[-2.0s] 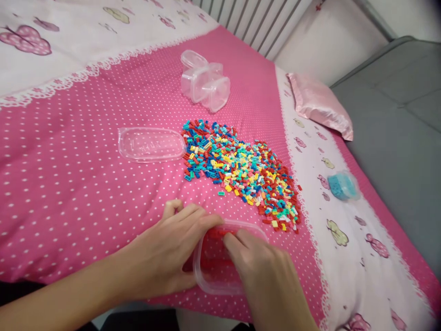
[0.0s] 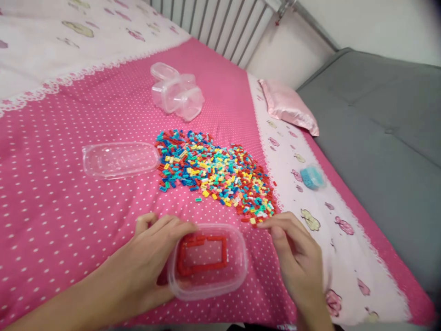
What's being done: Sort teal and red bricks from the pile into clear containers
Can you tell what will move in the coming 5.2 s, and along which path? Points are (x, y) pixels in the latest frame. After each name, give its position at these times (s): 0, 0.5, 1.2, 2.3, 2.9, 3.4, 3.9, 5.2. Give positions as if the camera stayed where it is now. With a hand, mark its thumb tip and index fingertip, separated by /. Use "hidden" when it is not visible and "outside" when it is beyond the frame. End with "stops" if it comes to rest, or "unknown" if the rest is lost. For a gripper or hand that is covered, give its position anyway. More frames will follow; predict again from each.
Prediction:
clear container with red bricks: (208, 261) (202, 249) (203, 257) (203, 262) (204, 262) (204, 262) (201, 263) (206, 260)
small red brick: hidden (242, 212) (214, 248) hidden hidden hidden hidden hidden
left hand: (179, 273)/(197, 240) (175, 262)/(197, 227) (176, 270)/(195, 236) (175, 271)/(198, 242) (180, 272)/(200, 242) (180, 272)/(200, 244) (182, 271)/(199, 245) (177, 271)/(197, 240)
right hand: (270, 223)/(256, 227) (247, 215)/(242, 215) (225, 253)/(211, 256) (219, 248)/(206, 245) (226, 247)/(211, 250) (223, 248)/(206, 247) (200, 250)/(199, 260) (222, 245)/(215, 250)

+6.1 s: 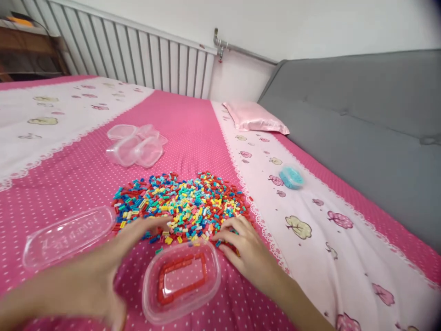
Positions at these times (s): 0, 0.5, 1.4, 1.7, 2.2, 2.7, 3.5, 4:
clear container with red bricks: (182, 280) (184, 284) (189, 292) (189, 299) (191, 302) stops
small red brick: hidden hidden (217, 246) (193, 265) (191, 265) hidden hidden hidden
right hand: (223, 245)/(213, 243) (212, 245)/(214, 250) (219, 248)/(216, 247) (200, 260)/(194, 272) (195, 260)/(201, 283) (196, 257)/(202, 280) (198, 249)/(200, 271) (201, 252)/(201, 270)

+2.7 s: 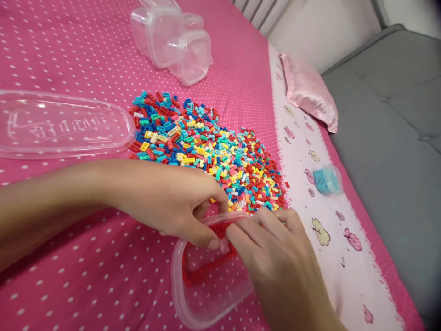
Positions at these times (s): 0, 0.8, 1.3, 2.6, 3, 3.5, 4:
left hand: (217, 245)/(207, 236) (204, 241)/(202, 238) (204, 241)/(203, 237) (205, 243)/(203, 242) (203, 241)/(197, 248) unknown
right hand: (239, 226)/(238, 254) (241, 216)/(234, 241) (241, 220)/(234, 240) (237, 229)/(233, 253) (232, 228)/(226, 250) (240, 227)/(234, 253) (242, 225)/(236, 255)

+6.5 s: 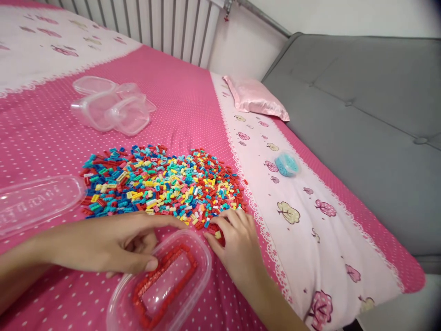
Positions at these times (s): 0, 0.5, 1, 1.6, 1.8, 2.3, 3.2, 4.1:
clear container with red bricks: (162, 283) (163, 293) (161, 301) (155, 313) (154, 316) (152, 318) (153, 313) (153, 314)
small red brick: hidden (211, 229) (212, 231) (176, 271) (179, 265) (181, 265) (182, 266) hidden
left hand: (159, 258)/(183, 227) (160, 272)/(190, 232) (157, 283)/(191, 236) (144, 308)/(192, 244) (145, 300)/(190, 253) (148, 301)/(185, 259) stops
right hand: (207, 230)/(210, 225) (214, 229)/(210, 231) (216, 231)/(213, 233) (188, 265)/(180, 281) (193, 266)/(184, 281) (193, 261)/(185, 272) (196, 259)/(184, 268) (193, 262)/(183, 270)

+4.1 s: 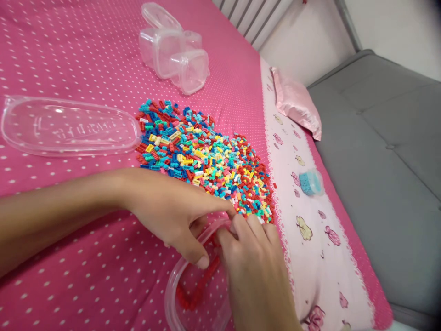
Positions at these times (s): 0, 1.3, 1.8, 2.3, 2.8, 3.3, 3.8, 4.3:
clear container with red bricks: (202, 278) (204, 275) (205, 270) (205, 265) (209, 276) (211, 279) (207, 291) (204, 294)
small red brick: hidden hidden hidden (262, 231) (271, 235) (252, 269) (231, 268) (228, 263)
left hand: (200, 267)/(228, 233) (198, 254)/(234, 227) unknown
right hand: (223, 240)/(217, 244) (344, 218)/(326, 214) (294, 224)/(286, 222) (266, 235)/(264, 236) (278, 239)/(271, 236) (259, 261)/(255, 262) (241, 246)/(213, 229) (243, 266)/(231, 255)

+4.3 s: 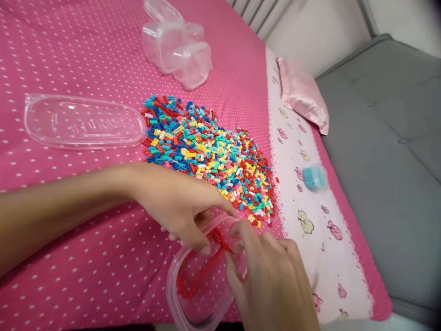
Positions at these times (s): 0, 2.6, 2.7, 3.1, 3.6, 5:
small red brick: hidden (272, 213) (254, 241) (216, 241) (213, 243) hidden
right hand: (242, 252)/(230, 242) (278, 223)/(271, 217) (264, 240)/(252, 234) (233, 243)/(219, 246) (225, 243)/(212, 254) (219, 235)/(212, 255)

